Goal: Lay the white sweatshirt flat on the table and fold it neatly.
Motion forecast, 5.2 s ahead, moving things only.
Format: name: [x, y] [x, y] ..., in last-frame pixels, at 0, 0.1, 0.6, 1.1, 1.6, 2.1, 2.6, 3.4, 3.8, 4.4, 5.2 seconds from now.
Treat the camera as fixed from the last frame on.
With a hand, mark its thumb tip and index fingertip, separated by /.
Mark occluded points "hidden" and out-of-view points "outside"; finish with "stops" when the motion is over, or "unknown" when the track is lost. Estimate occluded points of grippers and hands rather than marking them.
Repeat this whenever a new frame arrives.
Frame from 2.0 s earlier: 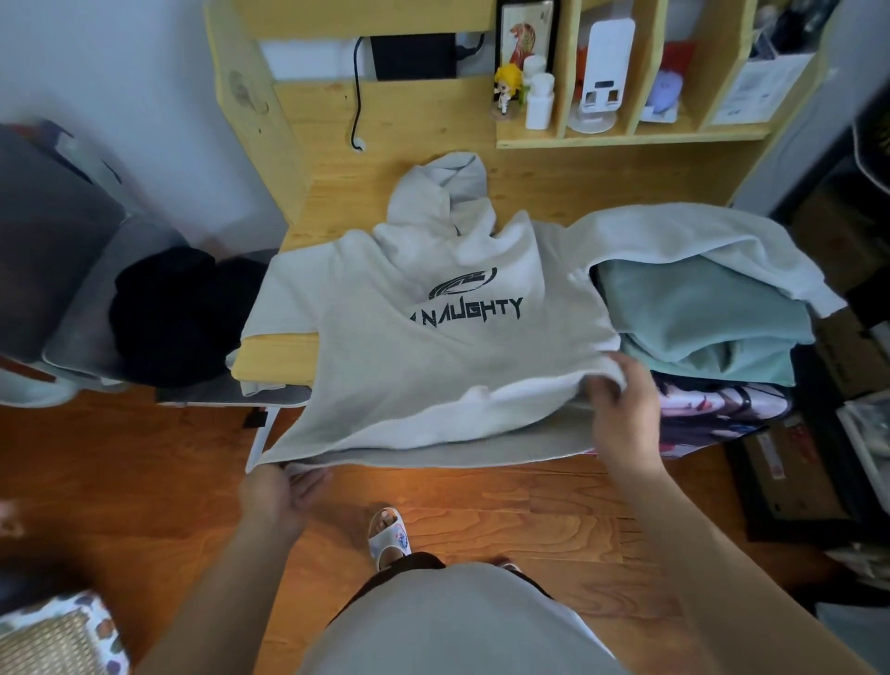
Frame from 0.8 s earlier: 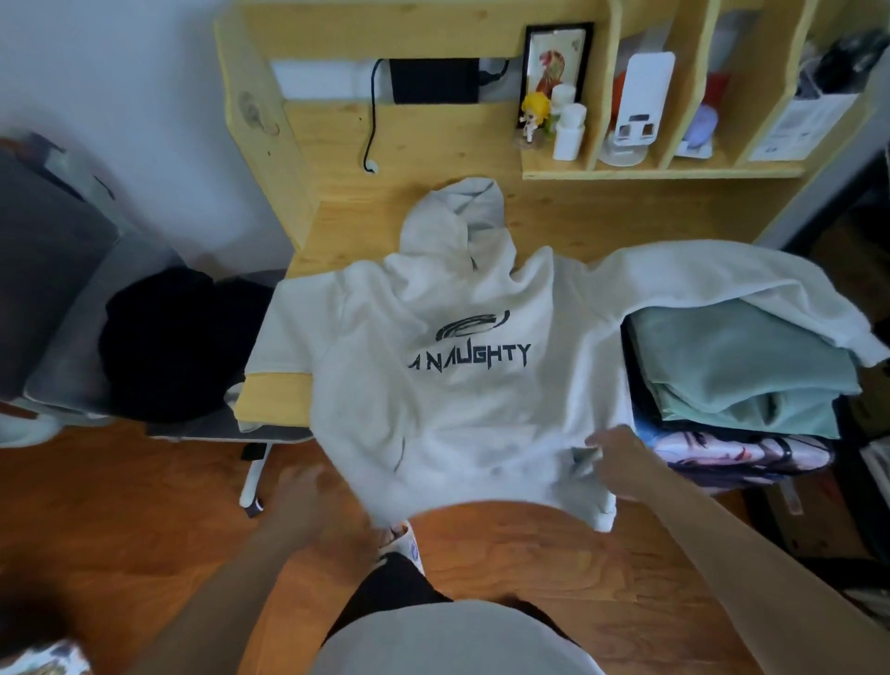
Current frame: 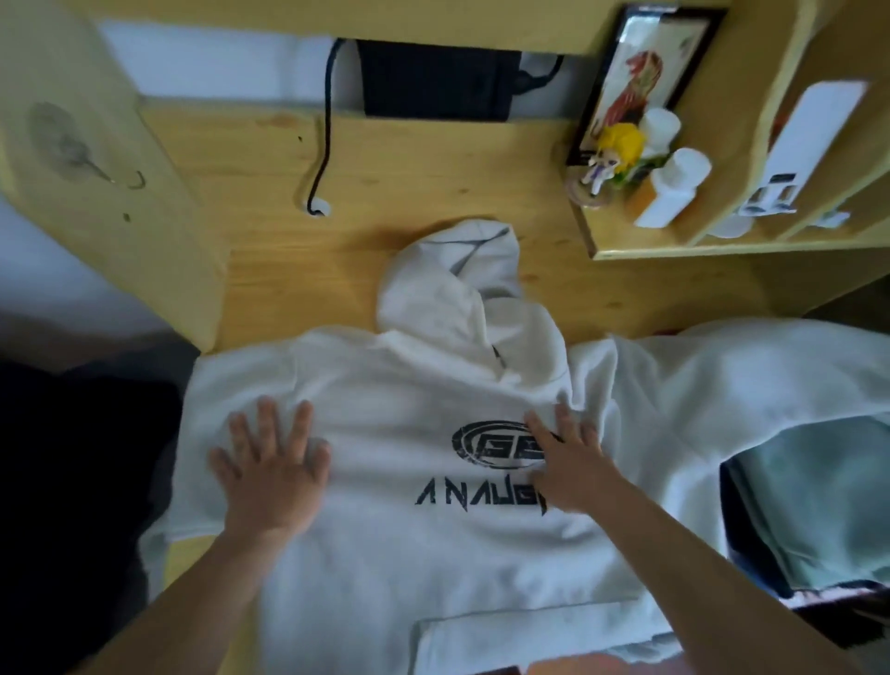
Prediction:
white hooded sweatshirt: [480, 494] [482, 500] [474, 500] [481, 509] [462, 506] [502, 529] [545, 567] [550, 571] [493, 516] [489, 513] [479, 520]
left hand: [323, 445]/[304, 411] [317, 466]/[294, 431] [321, 454]/[298, 416] [322, 456]/[307, 415] [331, 463]/[309, 417] [370, 422]/[340, 390] [445, 217]/[453, 226] [382, 295]/[372, 293] [384, 576]/[361, 588] [429, 510]/[378, 488] [383, 524]/[374, 519]
right hand: [529, 466]/[530, 417] [525, 434]/[522, 429] [453, 252]/[483, 240] [475, 290]/[465, 290] [455, 294]/[464, 253] [615, 156]/[592, 171] [694, 230]/[692, 241] [717, 174]/[687, 135] [622, 563]/[590, 572] [539, 479]/[542, 478] [522, 521]/[523, 497]

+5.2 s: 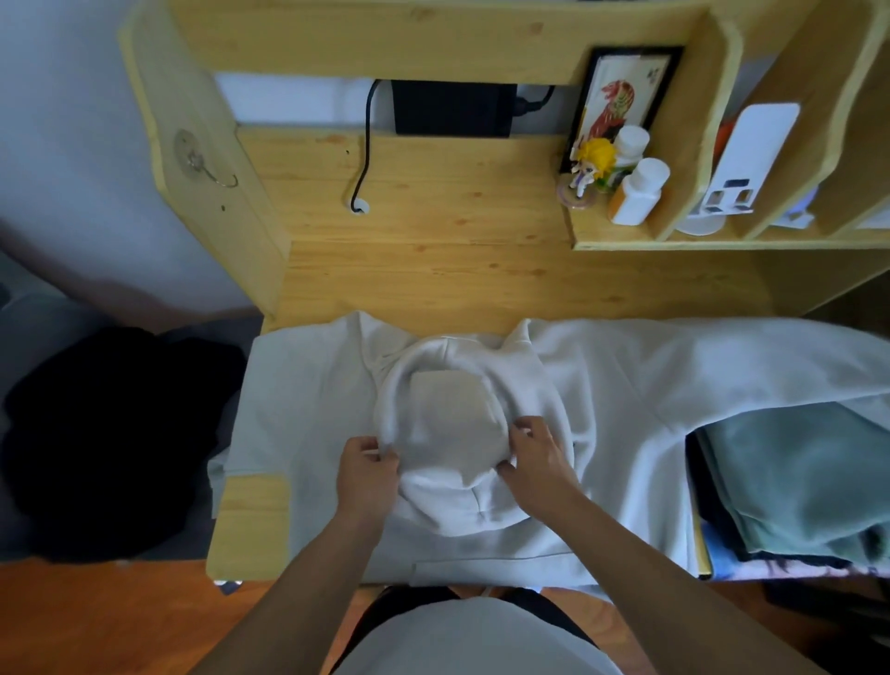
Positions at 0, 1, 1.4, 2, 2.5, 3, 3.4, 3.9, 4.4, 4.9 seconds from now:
white hooded sweatshirt: [466, 459] [463, 459] [457, 441] [463, 424] [481, 434] [480, 436] [471, 438] [477, 423] [478, 439] [478, 443]
left hand: [389, 452]/[382, 449] [374, 384]/[373, 408] [362, 290]/[364, 297] [406, 342]/[388, 313] [434, 410]/[421, 392] [406, 438]/[415, 407] [413, 378]/[412, 378] [419, 310]/[424, 300] [426, 394]/[422, 401] [411, 395]/[383, 407]
right hand: [501, 463]/[505, 446] [554, 379]/[556, 381] [534, 288]/[537, 300] [541, 332]/[549, 307] [585, 394]/[606, 370] [531, 409]/[525, 396] [536, 362]/[531, 354] [549, 283]/[554, 290] [545, 398]/[544, 398] [543, 389]/[561, 410]

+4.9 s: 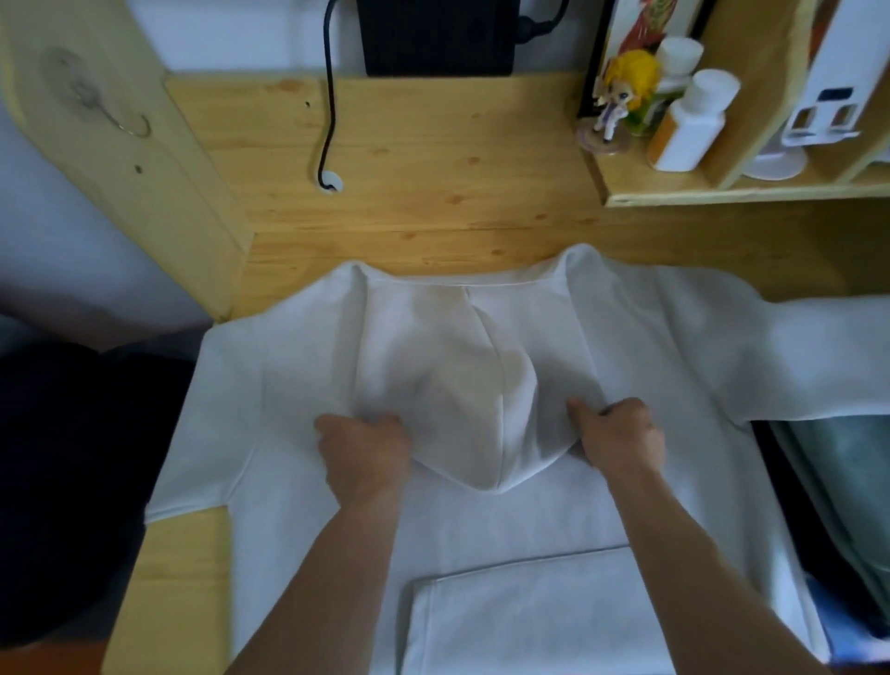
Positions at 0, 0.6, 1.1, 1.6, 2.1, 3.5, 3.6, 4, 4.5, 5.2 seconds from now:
left hand: [396, 411]/[361, 429] [366, 411]/[360, 404] [352, 363]/[357, 358] [409, 369]/[400, 370] [419, 388]/[414, 397] [484, 517]/[468, 416] [479, 502]/[468, 440] [466, 535]/[475, 496] [523, 535]/[520, 519] [480, 530]/[517, 513]
right hand: [571, 398]/[594, 426] [600, 398]/[599, 390] [610, 337]/[607, 344] [558, 373]/[572, 352] [602, 361]/[597, 358] [560, 453]/[555, 446] [574, 458]/[563, 456] [573, 482]/[539, 431] [585, 384]/[606, 401] [609, 430]/[611, 412]

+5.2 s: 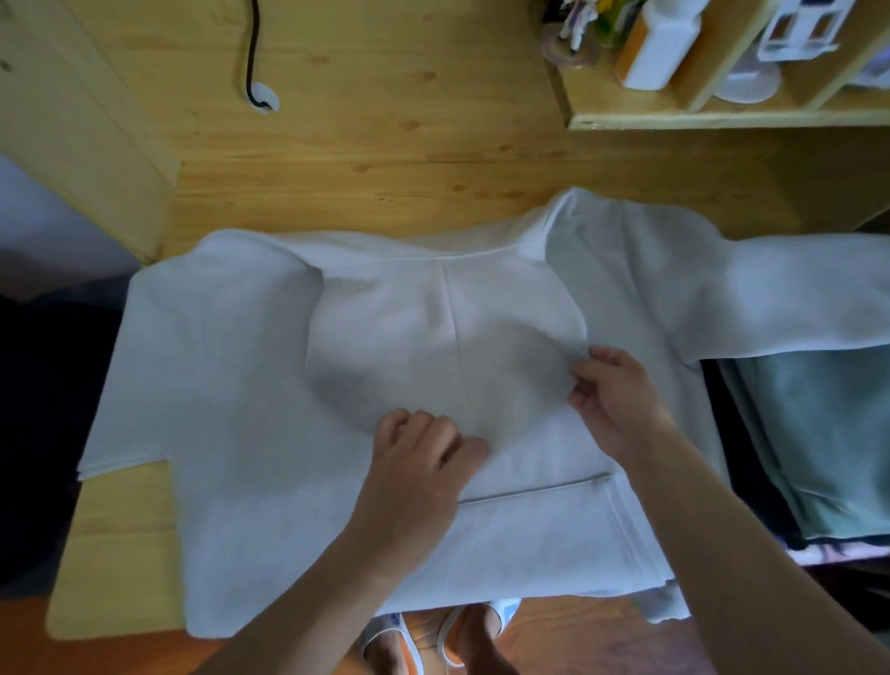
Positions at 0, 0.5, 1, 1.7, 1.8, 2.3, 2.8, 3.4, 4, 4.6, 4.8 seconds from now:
left hand: [433, 471]/[470, 453] [353, 341]/[353, 359] [320, 308]/[320, 313] [336, 286]/[336, 280] [331, 293]/[329, 289] [316, 291]/[330, 303] [301, 285]/[315, 282] [388, 276]/[371, 238] [442, 377]/[427, 335] [217, 462]/[191, 436] [80, 497]/[47, 501]
right hand: [565, 371]/[568, 354] [542, 321]/[543, 335] [543, 292]/[541, 289] [505, 254]/[496, 253] [489, 257]/[489, 264] [542, 292]/[505, 279] [558, 252]/[542, 251] [485, 276]/[504, 235] [458, 350]/[464, 311] [442, 370]/[451, 327] [382, 418]/[382, 362]

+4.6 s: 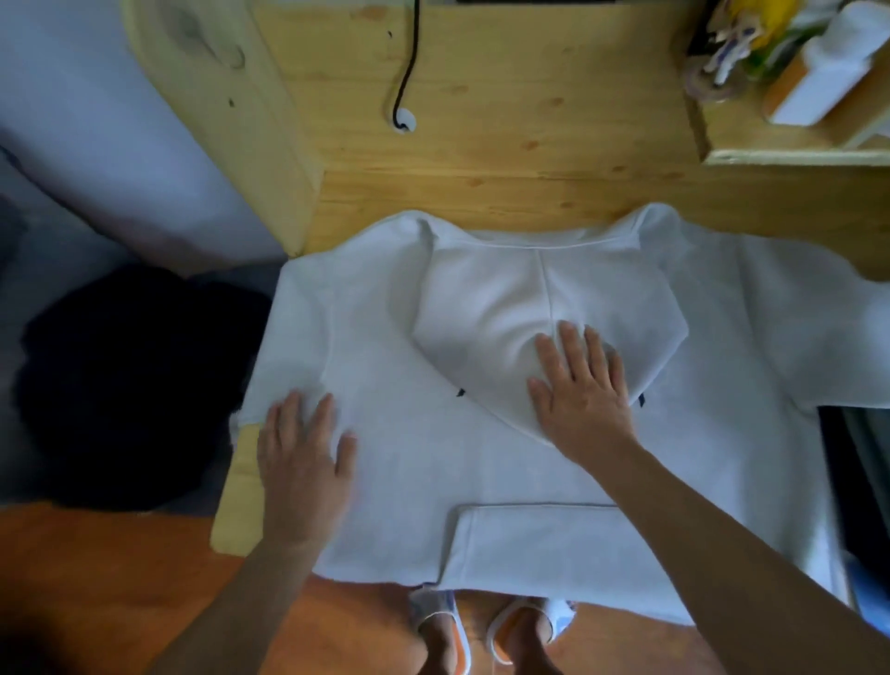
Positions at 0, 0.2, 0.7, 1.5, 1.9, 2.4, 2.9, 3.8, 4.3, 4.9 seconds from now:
white hooded sweatshirt: [542, 411] [547, 411] [530, 419] [548, 420] [539, 424] [550, 437] [542, 429] [531, 423] [531, 411] [516, 397]
left hand: [340, 433]/[319, 408] [241, 444]/[214, 444] [153, 384]/[148, 360] [318, 486]/[331, 422] [323, 486]/[336, 431] [314, 475]/[328, 454] [421, 303]/[435, 286] [372, 270]/[382, 243] [389, 352]/[374, 310] [397, 462]/[386, 415]
right hand: [539, 380]/[550, 340] [481, 416]/[484, 365] [451, 439]/[460, 372] [411, 380]/[422, 338] [470, 396]/[437, 362] [635, 545]/[658, 543] [607, 570]/[619, 581] [659, 555]/[669, 512] [546, 518]/[558, 467] [591, 509]/[613, 459]

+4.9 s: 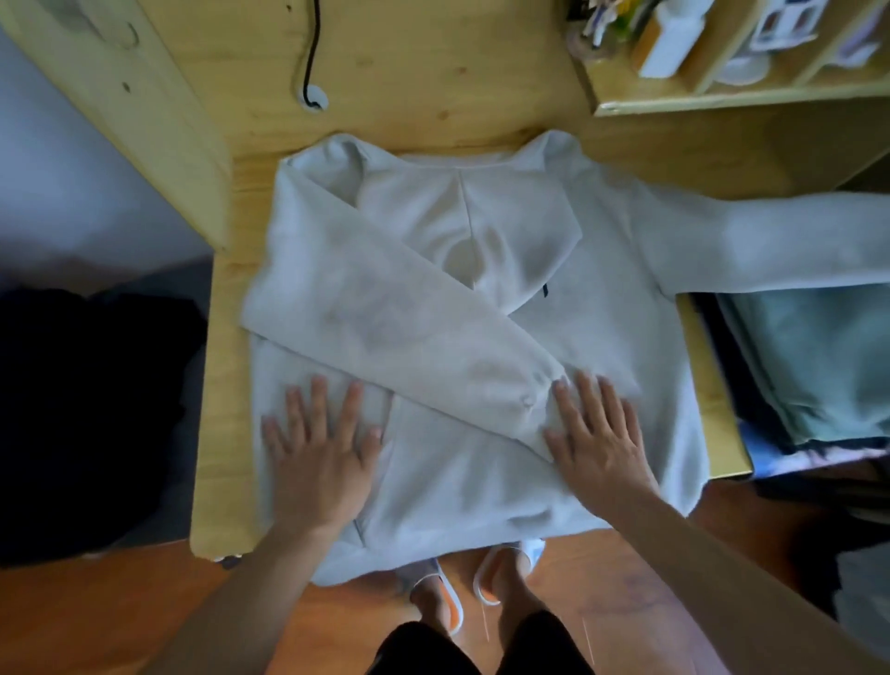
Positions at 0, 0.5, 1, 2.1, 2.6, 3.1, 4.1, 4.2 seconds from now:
white hooded sweatshirt: [470, 348] [480, 354] [504, 345] [606, 339] [776, 327] [499, 356] [489, 353] [491, 351]
left hand: [372, 429]/[351, 389] [452, 441]/[443, 402] [671, 421]/[651, 391] [797, 319]/[785, 274] [662, 303]/[638, 290] [461, 464]/[474, 479] [475, 461]/[479, 473] [474, 441]/[475, 464]
right hand: [550, 429]/[561, 385] [767, 376]/[758, 363] outside outside outside [632, 416]/[607, 399] [640, 300]/[637, 298] [635, 309]/[630, 313]

